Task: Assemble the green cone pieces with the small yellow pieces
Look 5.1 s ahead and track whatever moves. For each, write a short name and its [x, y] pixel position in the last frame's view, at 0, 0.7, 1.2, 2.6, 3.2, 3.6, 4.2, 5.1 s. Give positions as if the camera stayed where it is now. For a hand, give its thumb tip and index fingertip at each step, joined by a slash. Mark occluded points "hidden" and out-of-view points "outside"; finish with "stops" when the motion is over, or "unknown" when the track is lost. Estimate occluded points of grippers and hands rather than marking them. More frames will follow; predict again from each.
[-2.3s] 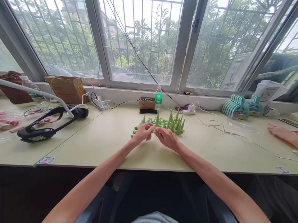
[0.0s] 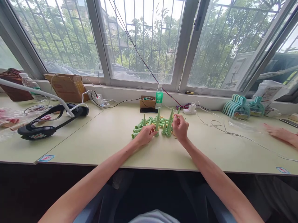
left hand: [157, 132]/[157, 131] [157, 133]/[158, 128] [157, 134]/[159, 130] [155, 129]/[151, 132] [155, 128]/[152, 130] [155, 129]/[150, 132] stops
right hand: [175, 117]/[173, 116] [170, 119]/[172, 126] [168, 119]/[172, 126] [157, 132]/[160, 138] [171, 133]/[175, 137] [174, 136]/[174, 134] [173, 136]/[173, 136] [172, 137]/[174, 137]

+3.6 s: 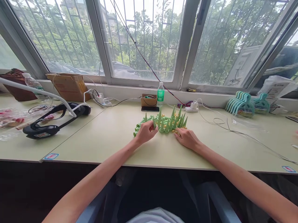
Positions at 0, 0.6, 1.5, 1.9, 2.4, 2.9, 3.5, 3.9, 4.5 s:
green cone piece: [155, 124] [155, 125] [155, 125] [155, 125] [153, 123] [149, 120] [152, 124] [163, 127] [155, 116]
small yellow piece: hidden hidden [175, 132] [175, 133] [164, 137] [153, 134] hidden hidden [161, 129]
left hand: [157, 127]/[152, 131] [157, 128]/[152, 131] [157, 128]/[153, 131] [157, 129]/[153, 131] [156, 125]/[152, 128] [153, 122]/[152, 124] [156, 125]/[155, 127] [165, 128]/[163, 128] [159, 119]/[156, 124]
right hand: [175, 134]/[176, 133] [175, 134]/[175, 134] [173, 135]/[176, 135] [173, 135]/[176, 136] [165, 138]/[167, 138] [151, 136]/[150, 130] [157, 135]/[155, 133] [161, 136]/[160, 135] [162, 132]/[162, 132]

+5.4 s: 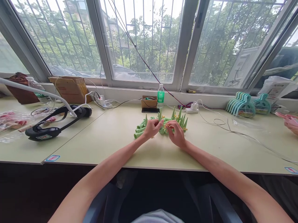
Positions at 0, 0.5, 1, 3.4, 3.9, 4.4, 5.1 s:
green cone piece: [159, 119] [161, 121] [161, 123] [160, 119] [164, 127] [167, 130] [167, 135]
left hand: [164, 121]/[156, 128] [165, 121]/[156, 127] [166, 122]/[156, 128] [162, 122]/[161, 131] [163, 123]/[162, 125] [165, 124]/[165, 122] [167, 128]/[167, 121]
right hand: [168, 128]/[167, 126] [168, 128]/[167, 127] [167, 128]/[168, 129] [168, 128]/[171, 133] [170, 127]/[170, 131] [171, 126]/[170, 130] [173, 125]/[174, 132]

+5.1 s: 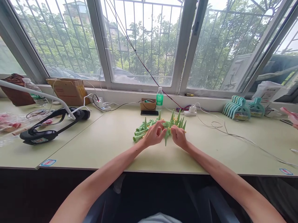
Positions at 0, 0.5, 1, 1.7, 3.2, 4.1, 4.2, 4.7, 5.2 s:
green cone piece: [166, 138] [167, 127] [167, 129] [167, 123] [167, 130] [170, 135] [169, 135] [169, 136] [168, 126]
left hand: [166, 131]/[166, 124] [167, 132]/[166, 123] [163, 127]/[162, 128] [166, 128]/[165, 130] [164, 126]/[161, 137] [169, 131]/[165, 132] [170, 132]/[165, 132] [169, 132]/[164, 132] [168, 132]/[167, 129]

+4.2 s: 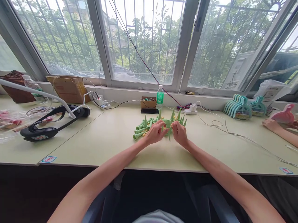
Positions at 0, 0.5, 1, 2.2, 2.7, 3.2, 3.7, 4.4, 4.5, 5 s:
green cone piece: [169, 133] [169, 135] [168, 125] [164, 128] [165, 127] [165, 130] [165, 129] [164, 128] [163, 129] [165, 130]
left hand: [170, 130]/[165, 130] [169, 130]/[164, 130] [168, 130]/[167, 127] [162, 130]/[166, 124] [167, 131]/[166, 123] [164, 126]/[165, 122] [163, 125]/[165, 122] [166, 129]/[165, 122] [167, 130]/[166, 123] [163, 125]/[164, 123]
right hand: [174, 124]/[173, 129] [174, 125]/[173, 129] [173, 125]/[173, 130] [169, 127]/[169, 131] stops

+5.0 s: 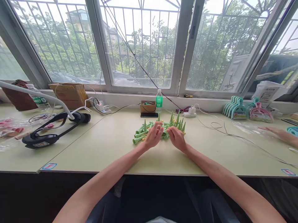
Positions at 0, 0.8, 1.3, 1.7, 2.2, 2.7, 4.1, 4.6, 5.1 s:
green cone piece: [164, 134] [165, 125] [166, 127] [165, 129] [165, 134] [166, 133] [166, 133] [168, 135] [168, 136]
left hand: [163, 129]/[163, 126] [167, 133]/[165, 124] [167, 134]/[166, 128] [167, 133]/[167, 131] [165, 130]/[165, 129] [165, 130]/[165, 125] [164, 127]/[162, 138] [167, 130]/[162, 136] [167, 133]/[162, 133]

